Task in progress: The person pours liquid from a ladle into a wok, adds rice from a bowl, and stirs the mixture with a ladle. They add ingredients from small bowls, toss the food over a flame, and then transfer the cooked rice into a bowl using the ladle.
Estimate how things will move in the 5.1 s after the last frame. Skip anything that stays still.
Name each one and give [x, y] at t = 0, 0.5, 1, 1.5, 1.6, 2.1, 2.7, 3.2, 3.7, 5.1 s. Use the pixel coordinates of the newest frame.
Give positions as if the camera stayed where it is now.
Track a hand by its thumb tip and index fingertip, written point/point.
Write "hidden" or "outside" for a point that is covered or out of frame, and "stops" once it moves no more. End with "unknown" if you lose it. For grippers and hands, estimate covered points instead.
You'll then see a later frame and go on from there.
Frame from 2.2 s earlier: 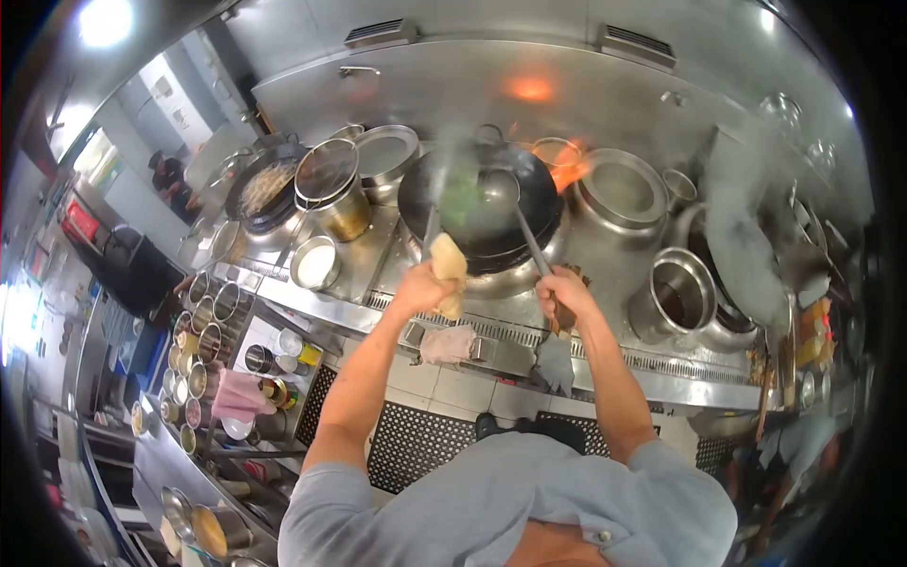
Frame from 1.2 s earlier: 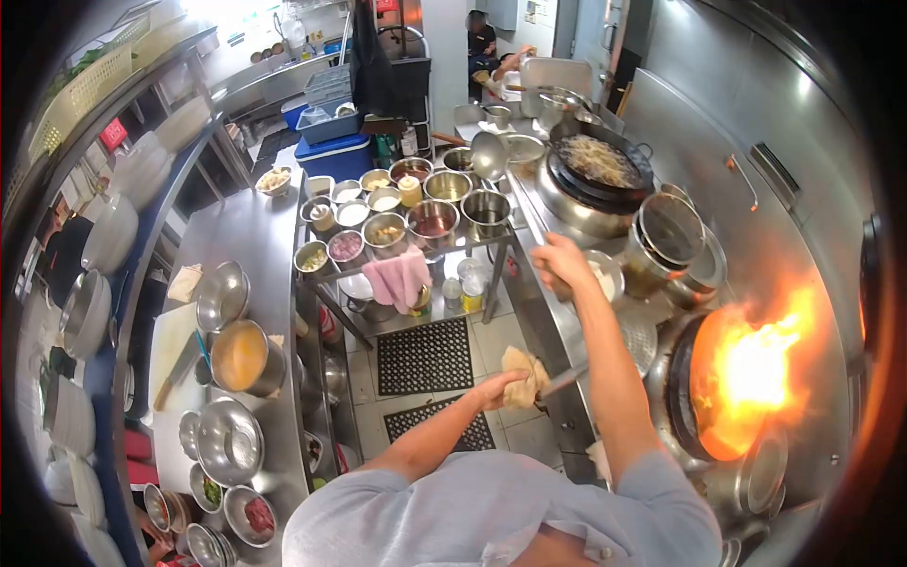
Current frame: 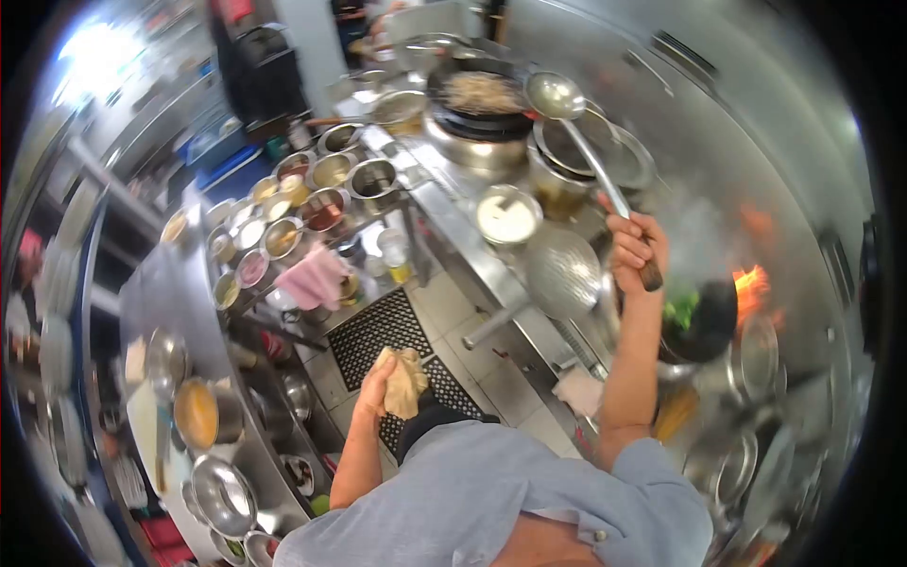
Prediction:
long-handled metal ladle: [592, 162] [698, 304] [518, 271] [517, 273] [522, 263] [524, 259] [537, 256] [671, 327] [689, 370] [694, 370]
pale yellow cloth: [404, 380] hidden hidden hidden hidden hidden [425, 276] [573, 358] [640, 324] [643, 344]
left hand: [396, 356]/[408, 350] [490, 263]/[492, 236] [487, 241]/[484, 232] [481, 237]/[478, 227] [480, 238]/[479, 227] [481, 234]/[479, 225] [413, 253]/[438, 257] [568, 331]/[586, 344] [651, 320]/[653, 322] [657, 335]/[657, 339]
right hand: [635, 218]/[603, 200] [670, 338]/[675, 326] [510, 318]/[519, 305] [506, 315]/[515, 306] [508, 318]/[515, 308] [513, 311]/[520, 297] [544, 310]/[536, 295] [690, 393]/[675, 373] [681, 444]/[691, 422] [707, 438]/[711, 408]

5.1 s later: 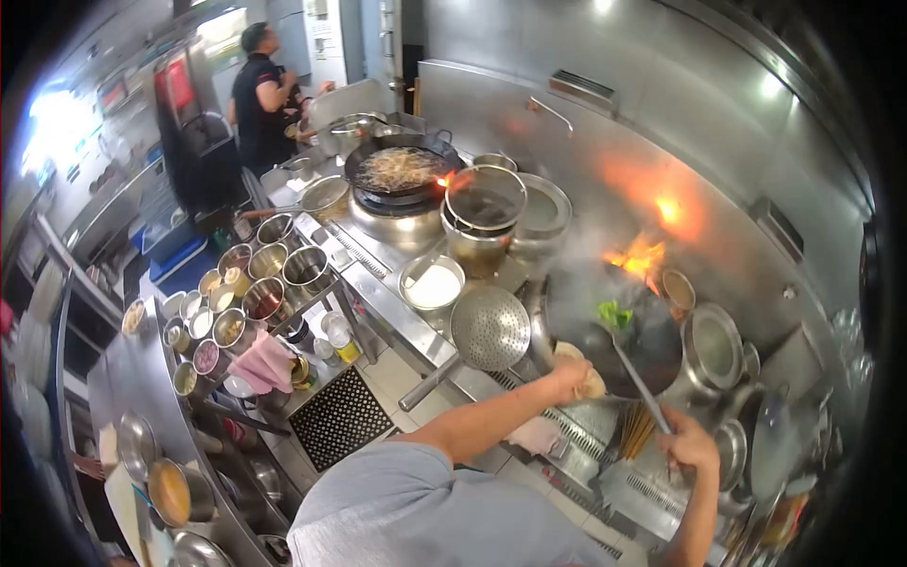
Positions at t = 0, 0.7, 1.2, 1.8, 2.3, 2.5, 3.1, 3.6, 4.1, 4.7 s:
long-handled metal ladle: [635, 380] [638, 360] [670, 393] [625, 365] [657, 394] [645, 391] [604, 389] [619, 372] [658, 386] [578, 442]
black wok with broccoli: [612, 326] [613, 326] [618, 322] [616, 336] [614, 314] [618, 334] [612, 344] [616, 318] [612, 322] [518, 456]
pale yellow cloth: [578, 371] [570, 386] [563, 393] [574, 383] [542, 379] [563, 380] [559, 394] [566, 362] [567, 379] [499, 562]
left hand: [590, 359]/[592, 363] [579, 380]/[583, 382] [574, 383]/[567, 368] [587, 367]/[592, 370] [551, 377]/[545, 356] [571, 380]/[567, 364] [564, 386]/[568, 389] [571, 359]/[573, 361] [579, 373]/[582, 376] [510, 561]/[506, 544]
right hand: [662, 438]/[660, 409] [646, 417]/[651, 400] [666, 419]/[668, 428] [632, 382]/[634, 393] [668, 427]/[663, 425] [655, 422]/[653, 424] [517, 485]/[521, 484] [626, 391]/[630, 401] [663, 422]/[660, 425] [633, 504]/[619, 500]

